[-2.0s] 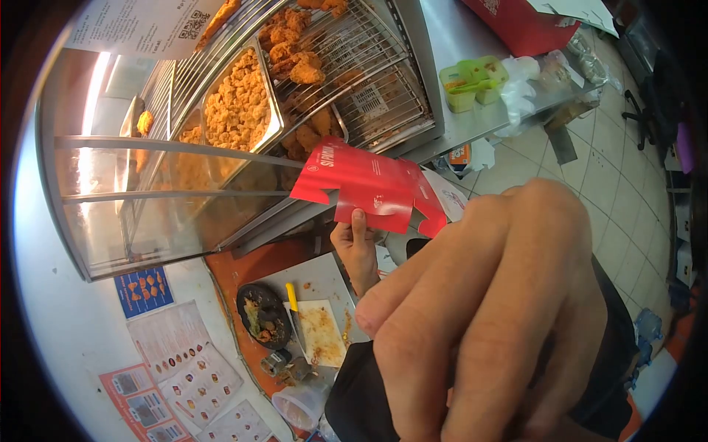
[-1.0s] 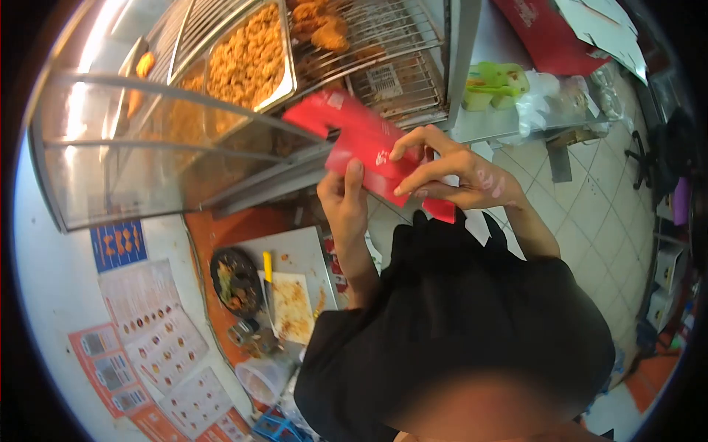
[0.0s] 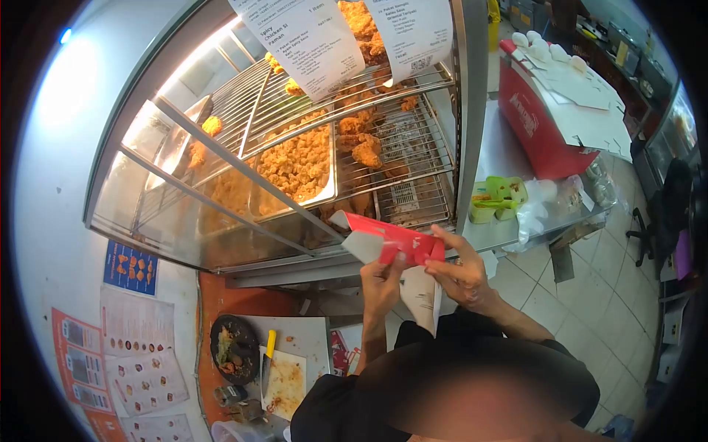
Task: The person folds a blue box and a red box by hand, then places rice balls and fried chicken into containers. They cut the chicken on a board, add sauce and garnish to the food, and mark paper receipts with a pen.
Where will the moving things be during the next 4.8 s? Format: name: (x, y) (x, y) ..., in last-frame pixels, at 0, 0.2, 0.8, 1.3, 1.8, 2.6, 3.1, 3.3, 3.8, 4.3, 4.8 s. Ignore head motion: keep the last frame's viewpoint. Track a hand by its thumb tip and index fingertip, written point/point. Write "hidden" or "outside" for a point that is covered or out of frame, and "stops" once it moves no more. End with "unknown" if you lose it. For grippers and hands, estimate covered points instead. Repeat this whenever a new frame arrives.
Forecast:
red paper food box: (396, 245) (396, 242) (392, 269) (348, 317) (333, 373) (302, 385) (317, 403) (309, 418) (299, 385) (324, 377) (330, 423)
left hand: (398, 252)/(404, 248) (410, 259)/(417, 250) (380, 296)/(384, 284) (367, 330)/(344, 311) (347, 384)/(321, 374) (306, 400)/(314, 390) (307, 397)/(311, 390) (293, 413)/(297, 401) (316, 388)/(312, 381) (320, 388)/(303, 383) (322, 422)/(306, 423)
right hand: (430, 270)/(427, 261) (430, 265)/(431, 255) (406, 285)/(406, 276) (356, 295)/(359, 292) (316, 345)/(311, 334) (334, 390)/(322, 391) (304, 384)/(295, 373) (310, 395)/(302, 397) (321, 383)/(300, 373) (309, 364)/(307, 365) (340, 422)/(308, 421)

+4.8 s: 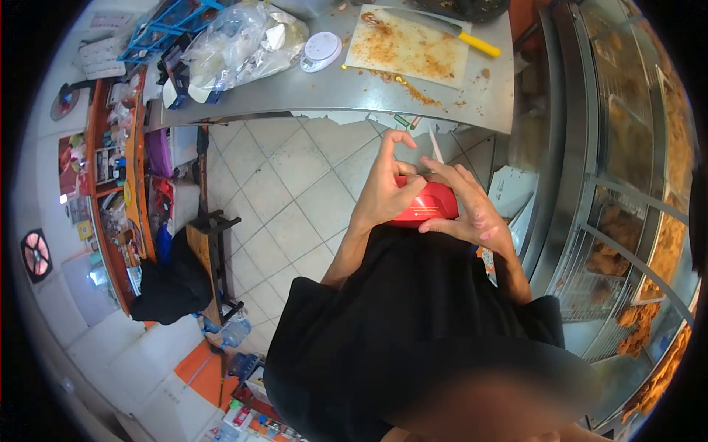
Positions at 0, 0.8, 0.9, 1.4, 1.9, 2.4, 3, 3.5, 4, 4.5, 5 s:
red paper food box: (424, 202) (311, 78) (310, 79) hidden hidden hidden hidden hidden hidden hidden hidden
left hand: (419, 177)/(414, 144) (328, 100)/(330, 96) (331, 100)/(322, 84) (543, 195)/(543, 190) (492, 369)/(482, 356) (488, 363)/(486, 356) (487, 357)/(497, 355) (490, 372)/(500, 369) (505, 397)/(516, 386) (498, 393)/(496, 391) (513, 396)/(513, 390)
right hand: (426, 221)/(427, 160) (376, 128)/(377, 94) (420, 155)/(429, 132) (519, 304)/(513, 304) (506, 359)/(510, 367) (501, 348)/(503, 350) (506, 359)/(506, 357) (503, 394)/(507, 389) (490, 407)/(495, 405) (497, 393)/(497, 387) (501, 411)/(500, 417)

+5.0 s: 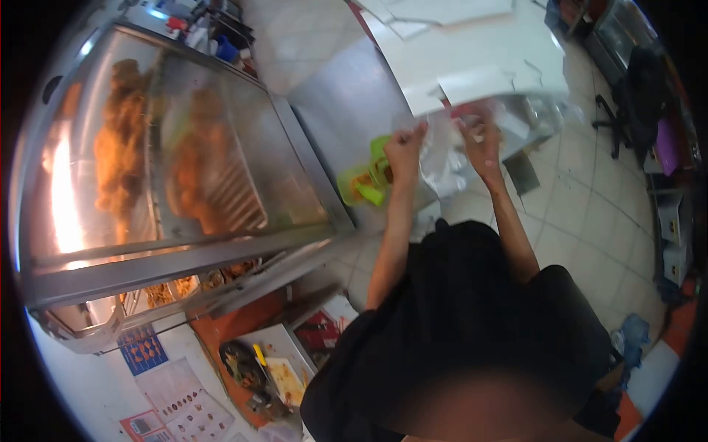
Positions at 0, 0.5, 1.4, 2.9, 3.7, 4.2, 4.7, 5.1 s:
left hand: (425, 124)/(418, 139) (415, 134)/(407, 148) (360, 257)/(353, 261) (309, 305)/(303, 302) (392, 246)/(382, 240) (441, 234)/(434, 235) (463, 211)/(452, 214) (471, 209)/(470, 208)
right hand: (456, 120)/(466, 105) (457, 122)/(458, 121) (366, 271)/(367, 260) (303, 295)/(303, 281) (386, 230)/(393, 221) (466, 210)/(447, 203) (472, 207)/(464, 208) (514, 195)/(503, 172)

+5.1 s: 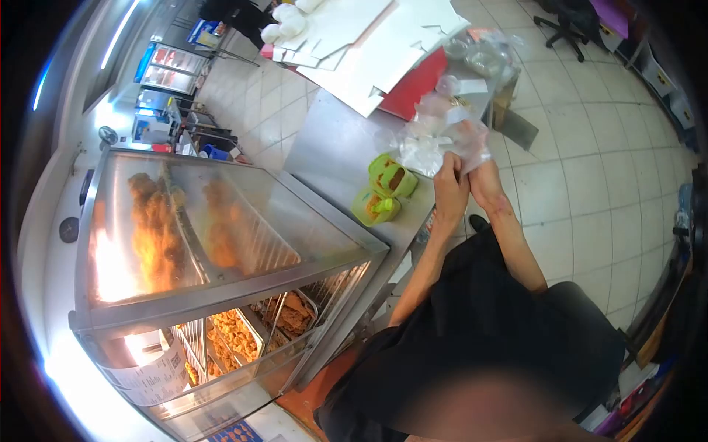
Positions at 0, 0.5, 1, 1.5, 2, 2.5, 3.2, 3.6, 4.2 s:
wrapped white rice ball: hidden hidden hidden hidden (271, 29) (285, 25) (294, 33) (272, 7) (498, 369)
wrapped white rice balls: hidden hidden hidden hidden outside (307, 7) (287, 11) outside (458, 285)
left hand: (459, 168)/(457, 166) (477, 142)/(474, 136) (511, 131)/(508, 127) (455, 53)/(444, 60) (285, 19)/(278, 36) (298, 20)/(279, 26) (296, 24)/(289, 28) outside/(250, 4) (519, 366)/(450, 367)
right hand: (479, 130)/(463, 120) (505, 108)/(483, 95) (515, 42)/(493, 39) outside outside outside/(287, 2) (286, 12)/(273, 15) outside (423, 276)/(404, 297)

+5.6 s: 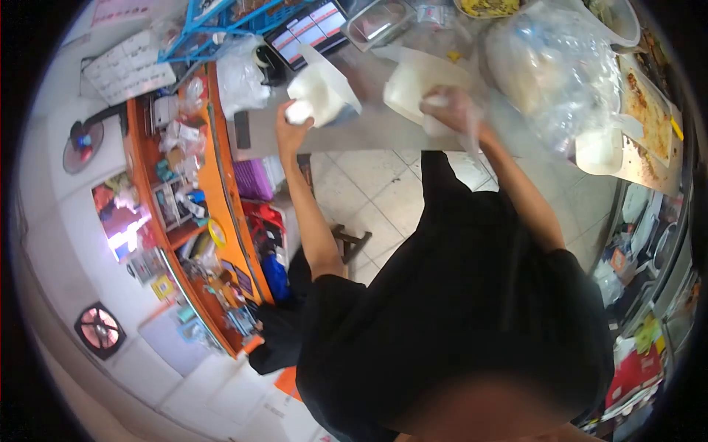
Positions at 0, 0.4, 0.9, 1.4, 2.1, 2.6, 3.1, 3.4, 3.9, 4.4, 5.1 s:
wrapped white rice ball: (299, 112) (308, 91) (306, 104) (303, 109) hidden hidden hidden hidden hidden hidden hidden
wrapped white rice balls: (440, 113) (413, 84) hidden hidden hidden hidden hidden hidden hidden hidden hidden
left hand: (313, 116)/(295, 101) (324, 97)/(314, 74) (319, 107)/(302, 93) (317, 108)/(300, 97) (542, 230)/(536, 211) (618, 329)/(622, 327) (671, 315)/(675, 310) unknown
right hand: (426, 109)/(432, 101) (399, 84)/(410, 63) (397, 87)/(418, 80) (394, 100)/(406, 98) (585, 163)/(584, 148) (655, 328)/(654, 320) unknown

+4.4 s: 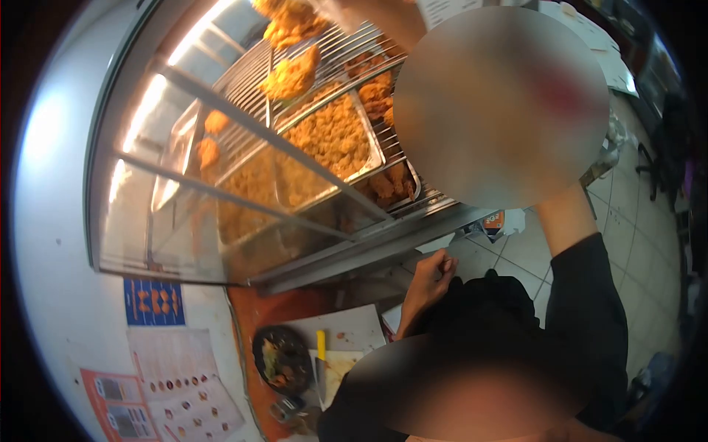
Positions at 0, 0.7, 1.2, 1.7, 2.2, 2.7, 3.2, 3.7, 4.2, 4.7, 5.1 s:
yellow-handled knife: (321, 360) (321, 360) (321, 360) (321, 360) (324, 366) (338, 345) (348, 351) (353, 354) (352, 364) (342, 375) (341, 389)
fried chicken cutlet: (290, 22) (336, 294) (359, 372) (338, 363) (351, 359) (351, 359) (349, 360) (347, 361) (345, 362) (333, 373) (334, 377)
fried chicken cutlet: (281, 11) (333, 305) (359, 384) (347, 395) (347, 395) (350, 395) stops
left hand: (454, 257)/(441, 265) (419, 310)/(413, 316) (397, 414)/(400, 420) (329, 424)/(322, 423) (336, 414)/(329, 417) (345, 372)/(331, 378) (320, 340)/(321, 340) (324, 341)/(323, 341) (321, 352)/(319, 352) (312, 364)/(311, 362) (311, 374)/(310, 371)
right hand: (316, 0)/outside (366, 149)/(355, 117) (349, 385)/(345, 376) (326, 383)/(327, 376) (323, 343)/(314, 349) (354, 343)/(347, 337) (359, 349)/(359, 345) (362, 353)/(362, 348) (360, 363)/(362, 355) (354, 375)/(353, 371) (348, 389)/(353, 385)

